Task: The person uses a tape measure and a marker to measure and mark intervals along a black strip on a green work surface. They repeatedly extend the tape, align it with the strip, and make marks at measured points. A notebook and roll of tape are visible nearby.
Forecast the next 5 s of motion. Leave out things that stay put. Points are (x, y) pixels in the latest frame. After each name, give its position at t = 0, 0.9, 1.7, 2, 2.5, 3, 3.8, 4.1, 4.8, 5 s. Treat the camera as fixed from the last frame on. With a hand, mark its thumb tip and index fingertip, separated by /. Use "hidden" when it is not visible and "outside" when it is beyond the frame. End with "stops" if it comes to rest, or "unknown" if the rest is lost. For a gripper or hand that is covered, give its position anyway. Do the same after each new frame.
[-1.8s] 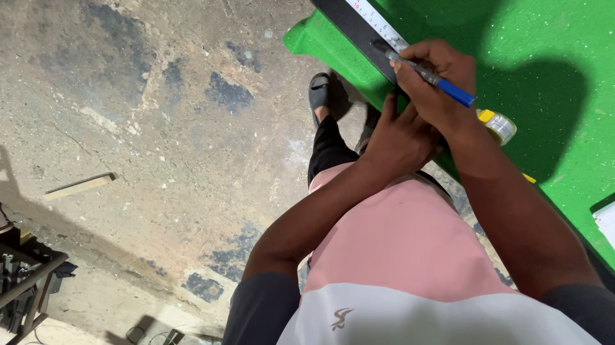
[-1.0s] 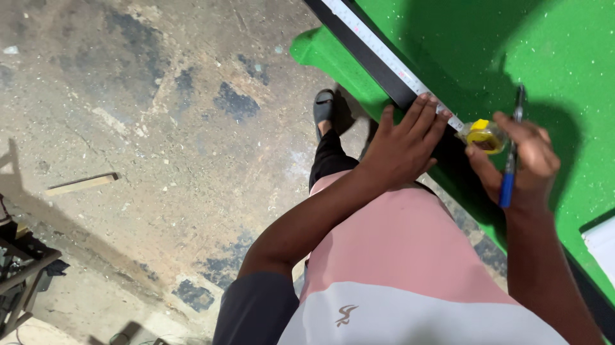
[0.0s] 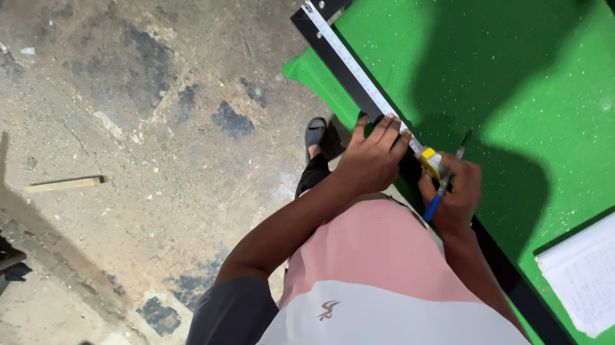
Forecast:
marker pen with blue cap: (449, 175) (433, 203) (467, 224) (477, 238) (492, 258) (512, 290) outside outside outside outside
yellow and silver tape measure: (433, 162) (413, 168) (423, 188) (433, 203) (462, 228) (492, 262) (544, 316) (536, 319) (547, 324) (551, 328)
left hand: (396, 162)/(406, 131) (286, 3)/outside (323, 48)/(289, 8) (339, 83)/(316, 44) (407, 145)/(371, 105) (453, 246)/(446, 192) (510, 313)/(510, 269) (501, 319)/(503, 279) (519, 323)/(518, 287) (515, 320)/(517, 285)
right hand: (428, 172)/(443, 160) (427, 191)/(447, 177) (454, 222)/(472, 215) (461, 237)/(481, 228) (477, 253)/(500, 249) (494, 285)/(522, 283) (552, 341)/(581, 342) (557, 344)/outside outside outside

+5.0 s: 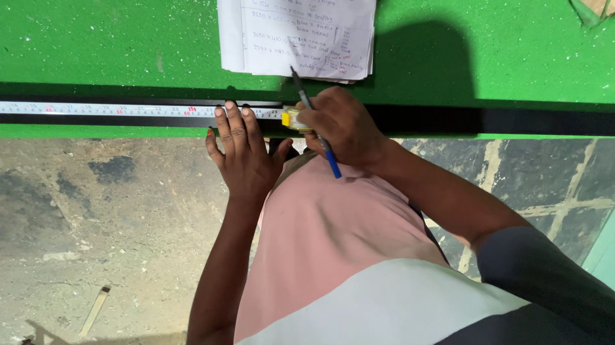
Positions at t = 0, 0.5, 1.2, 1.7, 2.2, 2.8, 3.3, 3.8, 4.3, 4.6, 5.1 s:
marker pen with blue cap: (315, 123) (322, 128) (271, 173) (202, 129) (205, 128) (199, 130) (198, 131) (195, 129) (197, 127) stops
yellow and silver tape measure: (296, 118) (302, 117) (266, 121) (318, 109) (316, 111) (317, 111) (316, 112) (312, 112) (317, 106) (316, 105) (316, 99)
left hand: (290, 136)/(244, 109) (291, 140)/(253, 109) (277, 143)/(253, 111) (288, 154)/(283, 126) (285, 152)/(283, 130) (286, 155)/(284, 133) (285, 153)/(281, 130) (282, 146)/(274, 123) (287, 151)/(285, 130) stops
right hand: (309, 132)/(302, 116) (304, 135)/(307, 120) (242, 155)/(235, 137) (180, 127)/(176, 120) (185, 127)/(182, 119) (181, 128)/(175, 120) (180, 130)/(173, 121) (178, 128)/(170, 121) (180, 129)/(174, 119) (183, 126)/(174, 118) (182, 124)/(176, 115)

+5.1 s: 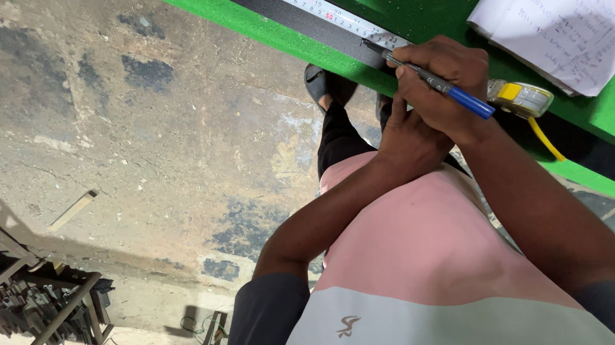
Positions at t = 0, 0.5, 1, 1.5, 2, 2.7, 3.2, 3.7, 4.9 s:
marker pen with blue cap: (430, 79) (418, 82) (573, 106) (549, 113) (565, 135) (595, 143) (598, 143) (598, 137) (600, 162)
yellow and silver tape measure: (524, 98) (524, 98) (527, 100) (515, 99) (516, 118) (535, 130) (543, 131) (550, 132) (566, 150)
left hand: (444, 137)/(455, 112) (440, 138)/(451, 108) (451, 122)/(476, 77) (461, 133)/(474, 83) (472, 134)/(460, 84) (490, 137)/(474, 98) (505, 144)/(492, 102) (517, 149)/(515, 110) (524, 154)/(547, 129)
right hand: (403, 71)/(401, 57) (397, 76)/(396, 60) (510, 105)/(548, 83) (508, 118)/(543, 93) (529, 139)/(564, 116) (558, 152)/(594, 131) (557, 151)/(598, 132) (557, 152)/(593, 130) (552, 154)/(597, 141)

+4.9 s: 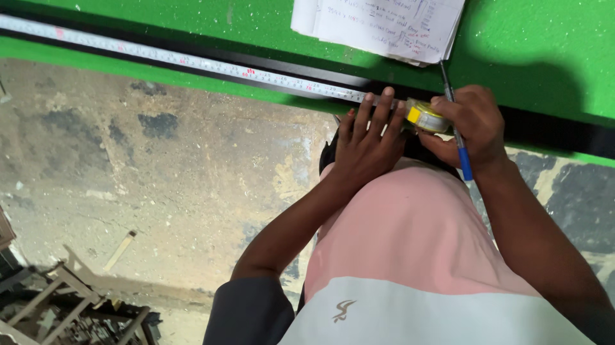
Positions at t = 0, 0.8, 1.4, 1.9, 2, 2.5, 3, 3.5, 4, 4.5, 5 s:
marker pen with blue cap: (455, 123) (519, 123) (524, 125) (524, 126) (527, 124) (540, 100) (537, 106) (530, 133) (524, 127) stops
yellow and silver tape measure: (427, 118) (490, 122) (494, 123) (495, 121) (495, 121) (506, 105) (501, 110) (493, 119) stops
left hand: (400, 130)/(401, 102) (443, 138)/(460, 112) (449, 140)/(465, 114) (451, 138)/(467, 110) (450, 136)/(467, 110) (460, 135)/(470, 104) (457, 134)/(468, 107) (449, 137)/(468, 108) (458, 139)/(468, 111) stops
right hand: (421, 125)/(437, 103) (479, 129)/(500, 115) (483, 131)/(507, 116) (483, 129)/(508, 113) (486, 128)/(510, 110) (493, 116)/(513, 100) (494, 116)/(516, 104) (485, 130)/(506, 110) (483, 134)/(508, 110) stops

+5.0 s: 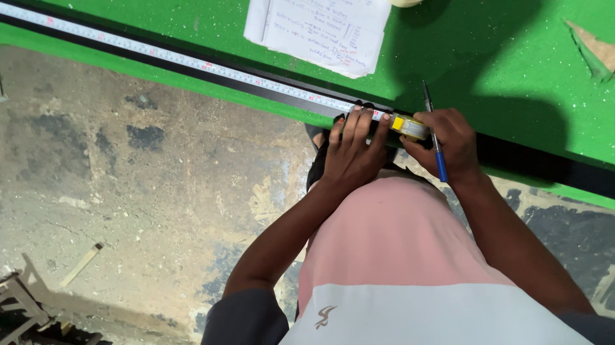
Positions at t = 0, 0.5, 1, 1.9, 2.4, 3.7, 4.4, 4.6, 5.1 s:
marker pen with blue cap: (434, 132) (439, 141) (443, 133) (349, 124) (327, 113) (324, 115) (330, 113) (324, 111) (323, 111)
yellow and silver tape measure: (410, 127) (410, 126) (416, 127) (438, 132) (443, 137) (446, 138) (442, 133) stops
left hand: (380, 142)/(386, 114) (376, 142)/(382, 116) (372, 138)/(382, 115) (385, 152)/(387, 129) (386, 158)/(392, 142) (385, 158)/(392, 143) (388, 159)/(393, 140) stops
right hand: (405, 141)/(419, 117) (406, 140)/(418, 118) (413, 138)/(427, 122) (331, 115)/(323, 108) (312, 110)/(305, 98) (312, 113)/(303, 102) stops

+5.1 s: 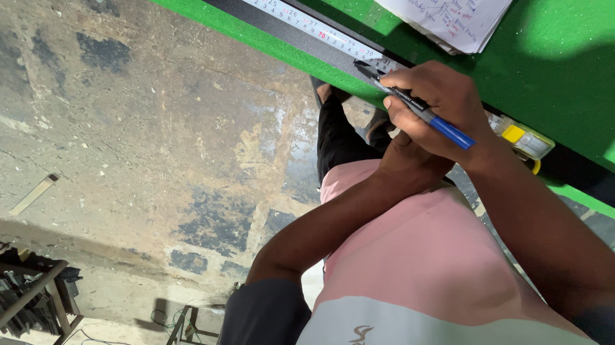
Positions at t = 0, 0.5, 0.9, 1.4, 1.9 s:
marker pen with blue cap: (413, 104) (417, 99) (417, 97) (526, 140) (535, 141)
left hand: (448, 155)/(460, 133) (449, 154)/(460, 128) (446, 156)/(461, 130) (453, 147)/(476, 114) (451, 152)/(478, 126)
right hand: (391, 105)/(390, 86) (393, 100)/(392, 76) (393, 92)/(390, 71) (492, 120)/(499, 102) (489, 138)/(520, 113)

